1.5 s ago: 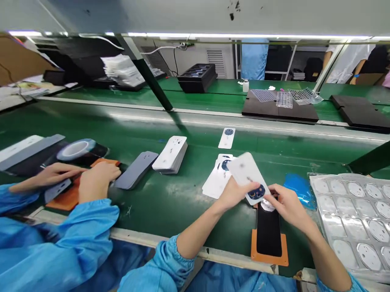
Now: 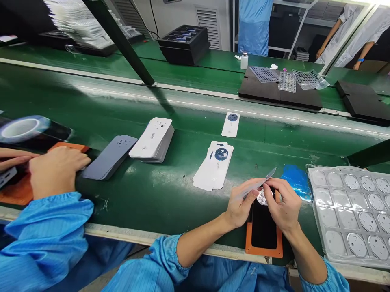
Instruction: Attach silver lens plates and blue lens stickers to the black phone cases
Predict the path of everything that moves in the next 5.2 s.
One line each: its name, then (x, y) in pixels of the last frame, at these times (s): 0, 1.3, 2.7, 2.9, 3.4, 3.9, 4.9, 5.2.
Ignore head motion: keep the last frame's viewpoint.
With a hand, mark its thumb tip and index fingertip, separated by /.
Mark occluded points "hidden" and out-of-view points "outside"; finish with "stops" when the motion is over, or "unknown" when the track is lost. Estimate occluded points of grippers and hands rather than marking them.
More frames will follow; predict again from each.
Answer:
white phone back cover: (257, 184) (246, 167) (267, 217) (267, 218) (267, 217) (305, 200) (293, 172) (309, 189)
round silver lens plate: (262, 197) (262, 197) hidden hidden hidden (284, 197) (271, 179) (274, 192)
left hand: (257, 190)/(266, 181) (244, 169)/(250, 165) (252, 221)/(262, 201) (254, 219)/(261, 202) (253, 221)/(262, 203) (276, 207)/(274, 202) (272, 188)/(270, 187) (276, 201)/(272, 197)
right hand: (269, 186)/(265, 185) (298, 181)/(297, 182) (278, 219)/(266, 198) (281, 227)/(268, 202) (280, 227)/(267, 202) (300, 206)/(293, 194) (282, 207)/(283, 189) (285, 202)/(284, 194)

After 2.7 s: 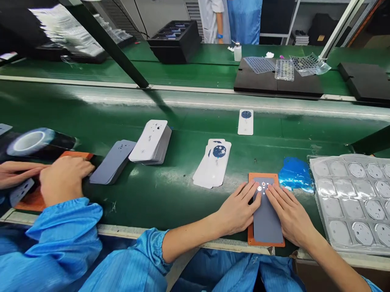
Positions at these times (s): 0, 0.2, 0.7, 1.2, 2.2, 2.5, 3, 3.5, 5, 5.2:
white phone back cover: (267, 211) (266, 212) (267, 212) (306, 198) (291, 169) (310, 188) (293, 212) (336, 121) stops
white phone back cover: (246, 122) (246, 122) (246, 122) (246, 122) (246, 122) (246, 122) (246, 122) (246, 122) (233, 159) (229, 156)
round silver lens plate: hidden hidden hidden (283, 194) (268, 179) (273, 194) (300, 154) (323, 120) stops
left hand: (253, 215)/(261, 195) (254, 213)/(260, 196) (253, 215)/(261, 197) (273, 201)/(271, 197) (267, 183)/(266, 181) (272, 196)/(268, 191) (275, 213)/(278, 215) (264, 184)/(265, 179) (240, 164)/(239, 156) (236, 160)/(237, 153)
right hand: (279, 212)/(266, 192) (282, 219)/(267, 196) (281, 220)/(267, 196) (299, 198)/(292, 187) (278, 201)/(279, 183) (281, 196)/(281, 188) (288, 207)/(293, 203) (302, 130)/(305, 134) (354, 174)/(361, 169) (358, 169)/(365, 165)

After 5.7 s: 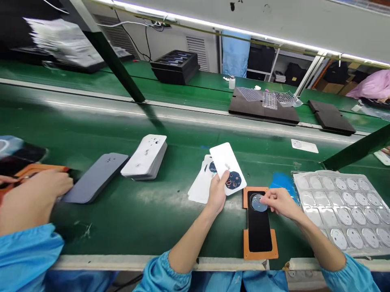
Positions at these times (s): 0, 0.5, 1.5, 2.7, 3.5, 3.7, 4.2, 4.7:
white phone back cover: (228, 169) (227, 167) (244, 189) (238, 175) (266, 220) (264, 221) stops
blue lens sticker film: (233, 179) (237, 178) hidden (278, 185) hidden hidden hidden hidden
left hand: (230, 170)/(232, 166) (233, 173)/(234, 173) (247, 189)/(256, 184) (236, 175)/(244, 174) (254, 214)/(260, 207) (251, 214)/(257, 206) (250, 221)/(257, 206) (249, 224)/(256, 209)
right hand: (260, 199)/(266, 204) (257, 199)/(266, 196) (258, 186)/(254, 187) (283, 186)/(284, 190) (273, 214)/(263, 204) (272, 214)/(261, 205) (273, 220)/(260, 205) (270, 225)/(260, 208)

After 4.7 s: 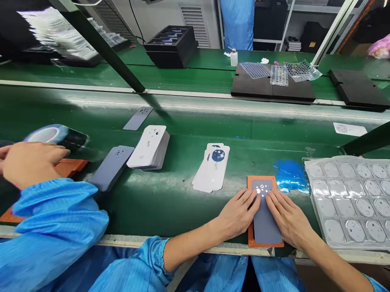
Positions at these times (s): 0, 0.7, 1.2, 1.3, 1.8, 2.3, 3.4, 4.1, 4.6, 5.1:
white phone back cover: (266, 213) (292, 187) (292, 185) (292, 185) (311, 197) (289, 215) (304, 122) stops
white phone back cover: (213, 167) (213, 167) (213, 167) (213, 167) (213, 167) (213, 167) (202, 147) (215, 158) (222, 160) (226, 163)
round silver lens plate: hidden (275, 188) (276, 187) (275, 188) (292, 198) hidden (311, 129) stops
round silver lens plate: hidden hidden hidden hidden hidden hidden (380, 189) (269, 190) (263, 191) (265, 192)
blue lens sticker film: hidden hidden hidden hidden hidden hidden (221, 137) (223, 166) (235, 170) (237, 172)
left hand: (253, 214)/(261, 199) (277, 193)/(275, 174) (276, 195)/(277, 175) (276, 194)/(277, 175) (285, 198)/(283, 196) (288, 218)/(282, 216) (201, 155)/(196, 149) (206, 152)/(209, 148) (230, 165)/(225, 156) unknown
right hand: (275, 216)/(265, 198) (287, 194)/(290, 188) (286, 192)/(288, 190) (285, 192)/(288, 189) (299, 200)/(298, 189) (283, 217)/(287, 213) (373, 189)/(376, 187) (283, 198)/(277, 191) (263, 203)/(260, 196) (265, 202)/(264, 199)

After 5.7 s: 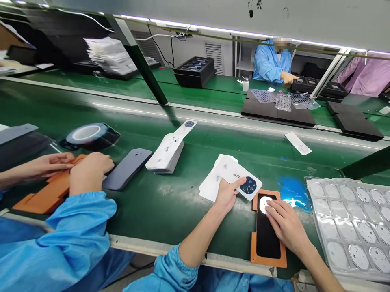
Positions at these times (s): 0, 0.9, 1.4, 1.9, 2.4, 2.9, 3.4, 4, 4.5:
white phone back cover: (239, 178) (256, 195) (263, 198) (264, 199) (250, 180) (275, 227) (273, 225) (271, 228) (272, 229)
blue lens sticker film: (248, 185) hidden hidden hidden (288, 190) hidden hidden hidden hidden
left hand: (247, 179)/(241, 174) (259, 198)/(266, 188) (264, 205)/(270, 188) (264, 206)/(270, 188) (250, 182)/(256, 179) (263, 220)/(274, 213) (260, 217)/(267, 210) (256, 224)/(265, 213) (257, 231)/(265, 214)
right hand: (271, 214)/(265, 210) (270, 193)/(267, 192) (271, 193)/(267, 191) (273, 193)/(268, 191) (292, 190)/(292, 194) (288, 223)/(276, 211) (284, 222)/(274, 212) (284, 231)/(271, 212) (283, 238)/(271, 216)

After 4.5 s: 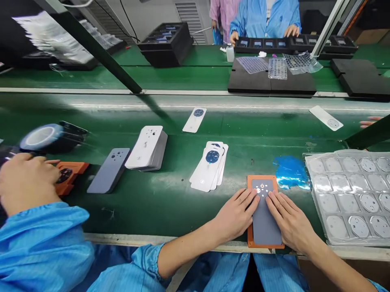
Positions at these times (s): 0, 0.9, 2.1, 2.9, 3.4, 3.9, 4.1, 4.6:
white phone back cover: (266, 213) (308, 207) (247, 193) (302, 120) stops
white phone back cover: (194, 120) (194, 120) (194, 120) (194, 120) (202, 119) (210, 119) (229, 165) (204, 172)
round silver lens plate: hidden hidden hidden hidden hidden (372, 164) (335, 169) (260, 191)
left hand: (252, 215)/(259, 198) (286, 222)/(291, 221) (269, 205)/(266, 202) (238, 125)/(230, 117) unknown
right hand: (279, 219)/(265, 199) (303, 200)/(291, 203) (276, 207)/(272, 201) (266, 151)/(268, 145) (361, 182)/(356, 176) (376, 163)/(377, 163) (336, 171)/(333, 165) (274, 202)/(258, 196)

